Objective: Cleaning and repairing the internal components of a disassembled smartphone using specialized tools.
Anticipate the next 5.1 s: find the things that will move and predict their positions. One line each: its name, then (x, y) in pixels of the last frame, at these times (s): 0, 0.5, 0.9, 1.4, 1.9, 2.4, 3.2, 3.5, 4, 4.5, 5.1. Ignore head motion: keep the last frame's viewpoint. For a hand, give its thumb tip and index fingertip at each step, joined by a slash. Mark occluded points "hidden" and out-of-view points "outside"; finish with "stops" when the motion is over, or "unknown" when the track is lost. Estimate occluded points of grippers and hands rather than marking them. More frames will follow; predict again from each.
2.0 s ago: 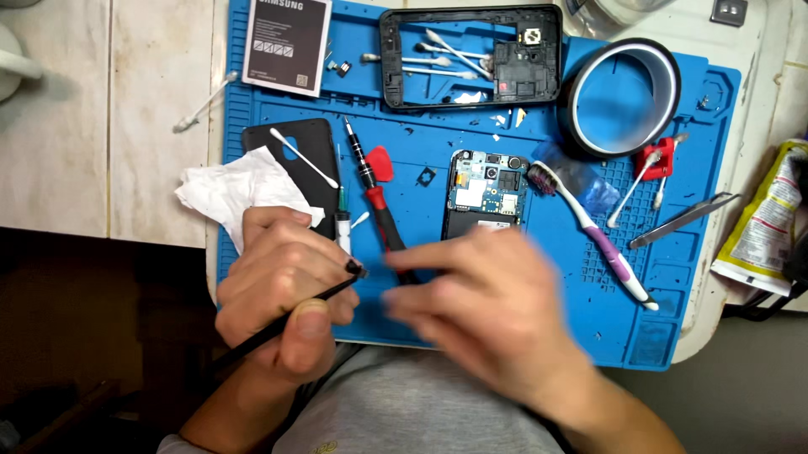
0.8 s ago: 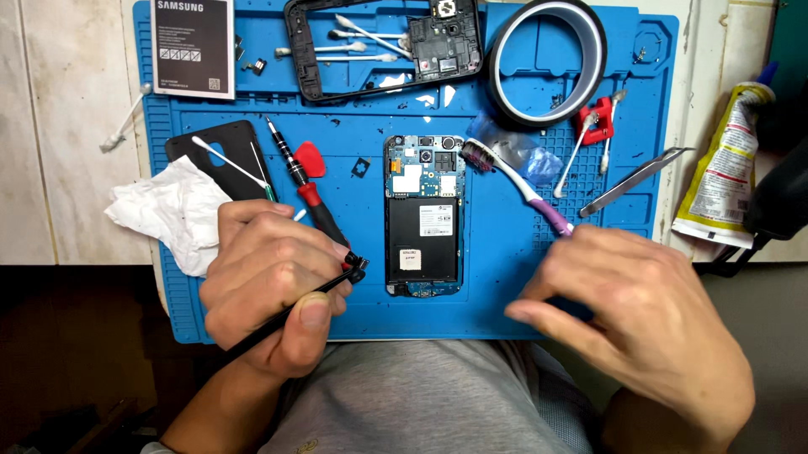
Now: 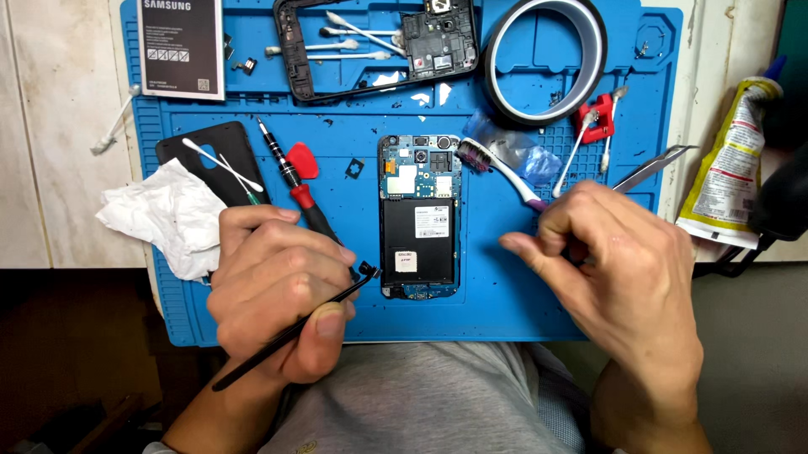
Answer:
black tweezers: (293, 332) (314, 330) (332, 330) (352, 318) (354, 316) (353, 318) (357, 318) (356, 316) (357, 317) (334, 354) (332, 358)
small black phone component: (369, 270) (393, 272) (399, 262) (410, 257) (412, 256) (411, 255) (413, 256) (411, 255) (412, 254) (401, 293) (403, 299)
purple and white toothbrush: (532, 199) (546, 194) (505, 188) (481, 186) (489, 180) (483, 187) (491, 181) (488, 187) (489, 185) (460, 197) (524, 194)
left hand: (329, 300)/(342, 320) (344, 299)/(341, 314) (353, 283)/(347, 310) (379, 279)/(365, 294) (379, 280)/(365, 290) (381, 280)/(367, 289) (379, 280)/(368, 289) (376, 279)/(365, 289) (379, 280)/(365, 289) (351, 306)/(339, 325) (358, 324)/(346, 332)
right hand: (510, 233)/(567, 258) (537, 207)/(569, 202) (519, 199)/(531, 186) (492, 194)/(502, 186) (494, 192)/(504, 183) (493, 199)/(503, 193) (495, 192)/(509, 186) (496, 199)/(506, 188) (493, 196)/(508, 191) (482, 210)/(497, 215) (521, 222)/(543, 237)

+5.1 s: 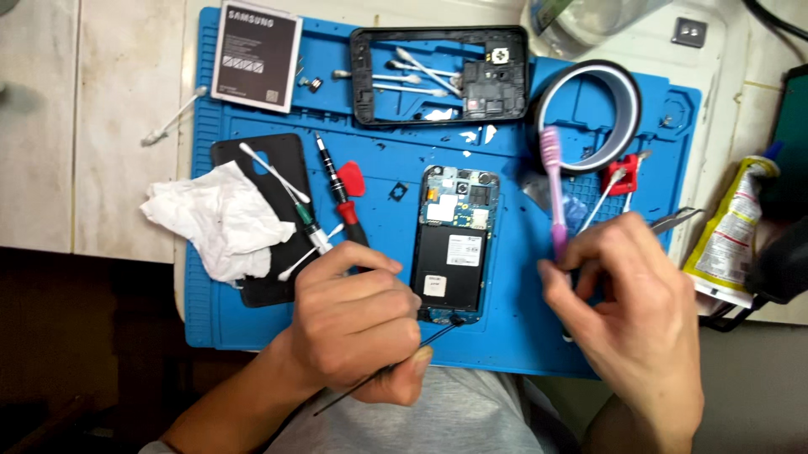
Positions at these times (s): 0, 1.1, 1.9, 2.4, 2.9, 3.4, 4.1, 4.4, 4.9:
black tweezers: (385, 371) (374, 375) (347, 420) (387, 428) (375, 431) (336, 437) (391, 333) (397, 329) (398, 329)
small black phone component: (457, 320) (451, 328) (403, 391) (417, 417) (415, 416) (416, 398) (449, 280) stops
purple and white toothbrush: (559, 233) (579, 227) stops
white cotton swab: (311, 252) (311, 252) (311, 252) (311, 252) (287, 275) (319, 229) (491, 188) (479, 186) (484, 182)
syringe with green needle hub: (312, 227) (312, 227) (312, 227) (308, 233) hidden hidden (388, 210) stops
left hand: (418, 340)/(394, 346) (414, 346)/(390, 350) (337, 408)/(349, 406) (372, 398)/(338, 423) (374, 430)/(357, 416) (362, 413)/(352, 405) (415, 292)/(403, 311) (421, 292)/(407, 307) (423, 292)/(407, 307)
right hand: (552, 258)/(575, 275) (537, 248)/(557, 218) (356, 262)/(370, 255) (289, 271)/(303, 256) (287, 242)/(287, 257) (307, 245)/(306, 243) (483, 181)/(496, 181) (463, 172)/(483, 180) (471, 169)/(488, 178)

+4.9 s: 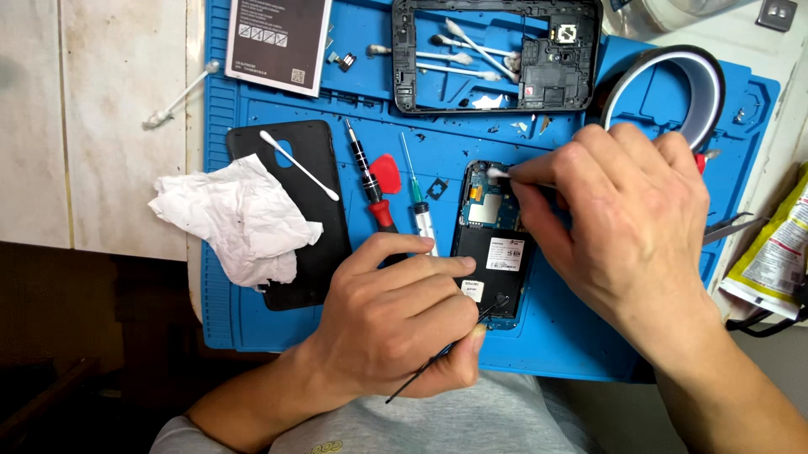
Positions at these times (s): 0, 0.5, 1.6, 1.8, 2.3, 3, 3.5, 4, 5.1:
small black phone component: (501, 300) (501, 299) (496, 299) (497, 300) (498, 296) (518, 308) (515, 298) (510, 295) (508, 290)
purple and white toothbrush: (631, 230) (631, 230) (631, 230) (631, 230) (631, 230) (631, 230) (623, 232) (595, 234) (578, 218)
white cotton swab: (528, 179) (527, 175) (493, 166) (491, 165) (515, 162) (582, 266) (572, 266) stops
left hand: (471, 314)/(451, 327) (470, 313)/(448, 327) (466, 313)/(443, 328) (470, 316)/(445, 327) (471, 309)/(448, 324) (486, 325)/(452, 343) (492, 318)/(467, 331) (479, 307)/(449, 325) (480, 306)/(452, 318)
right hand: (519, 167)/(539, 179) (513, 165)/(536, 175) (496, 138)/(520, 157) (490, 145)/(523, 160) (503, 166)/(518, 165) (572, 259)/(601, 268) (609, 254)/(647, 251) (616, 252)/(630, 234) (600, 240)/(609, 217)

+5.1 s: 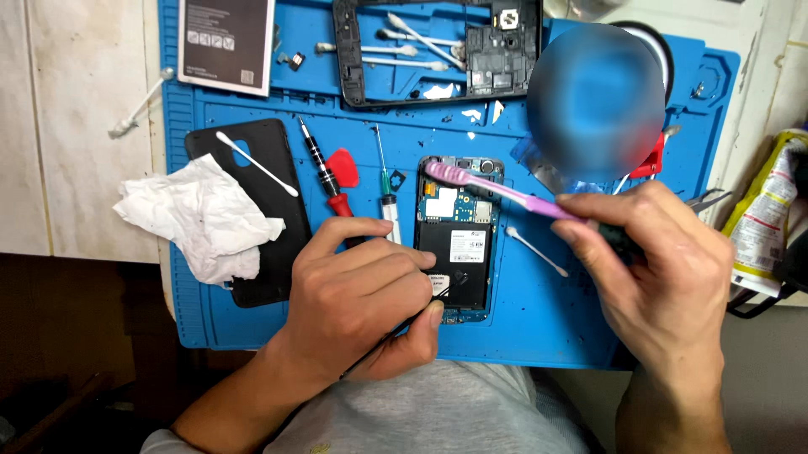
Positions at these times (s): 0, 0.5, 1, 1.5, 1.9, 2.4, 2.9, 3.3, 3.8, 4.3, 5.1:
purple and white toothbrush: (537, 204) (534, 200) (538, 194) (597, 196) (533, 232) (541, 221) (585, 220) (565, 224) stops
white cotton swab: (538, 252) (538, 252) (538, 252) (538, 252) (538, 252) (538, 252) (538, 252) (532, 249) (525, 168) (473, 157) (440, 159)
right hand: (558, 225)/(566, 201) (563, 214)/(571, 197) (564, 207)/(575, 194) (619, 207)/(629, 199) (535, 251)/(563, 242) (543, 240)/(562, 230) (591, 241)/(601, 233) (534, 255)/(559, 251) (525, 177)/(536, 176) (474, 164)/(477, 152) (435, 141)/(487, 150)

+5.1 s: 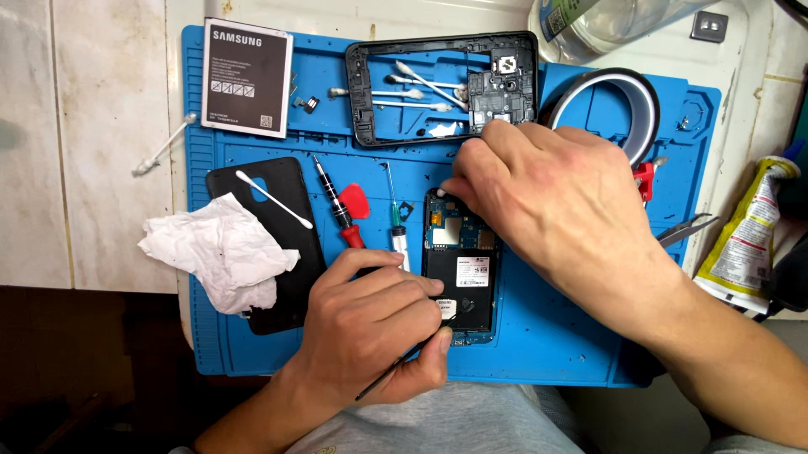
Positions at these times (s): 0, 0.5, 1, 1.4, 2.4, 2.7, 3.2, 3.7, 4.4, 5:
small black phone component: (465, 305) (466, 304) (468, 305) (470, 306) (479, 297) (482, 300) (482, 307) (469, 316) (469, 312) (472, 304)
white cotton swab: (448, 192) (450, 190) (472, 182) (446, 191) (587, 248) (597, 244) (576, 227) stops
left hand: (443, 323)/(425, 330) (441, 321)/(424, 331) (443, 320)/(426, 327) (440, 320)/(421, 332) (462, 318)/(435, 331) (465, 320)/(436, 332) (461, 329)/(432, 339) (439, 343)/(429, 345) (441, 345)/(427, 347) (444, 331)/(423, 336)
right hand: (443, 174)/(492, 183) (452, 175)/(487, 188) (466, 175)/(493, 179) (461, 181)/(481, 199) (577, 236)/(601, 254) (596, 235)/(608, 249) (582, 249)/(599, 254) (516, 347)/(540, 335) (458, 312)/(483, 299) (463, 305)/(489, 301)

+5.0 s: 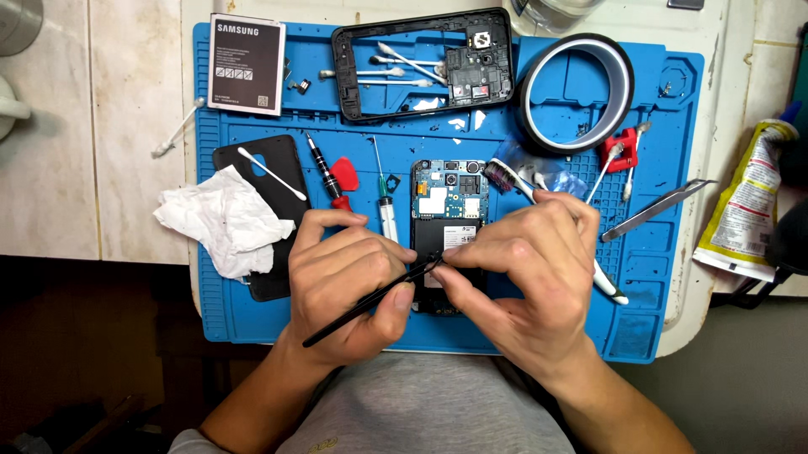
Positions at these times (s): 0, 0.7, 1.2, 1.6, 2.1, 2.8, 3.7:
black tweezers: (370, 301) (377, 303) (367, 295) (323, 274) (308, 233) hidden hidden
small black phone component: (437, 259) (445, 264) (458, 265) (499, 267) (488, 271) (497, 287) (529, 369)
left hand: (404, 278)/(394, 293) (413, 290)/(402, 294) (403, 287)/(401, 293) (360, 231)/(350, 227) (316, 212)/(295, 224) (378, 231)/(385, 171) (429, 247)/(415, 137)
right hand: (430, 262)/(453, 256) (439, 265)/(465, 262) (447, 266)/(476, 261) (487, 267)/(515, 261) (482, 271)/(503, 264) (493, 298)/(506, 281) (525, 380)/(523, 358)

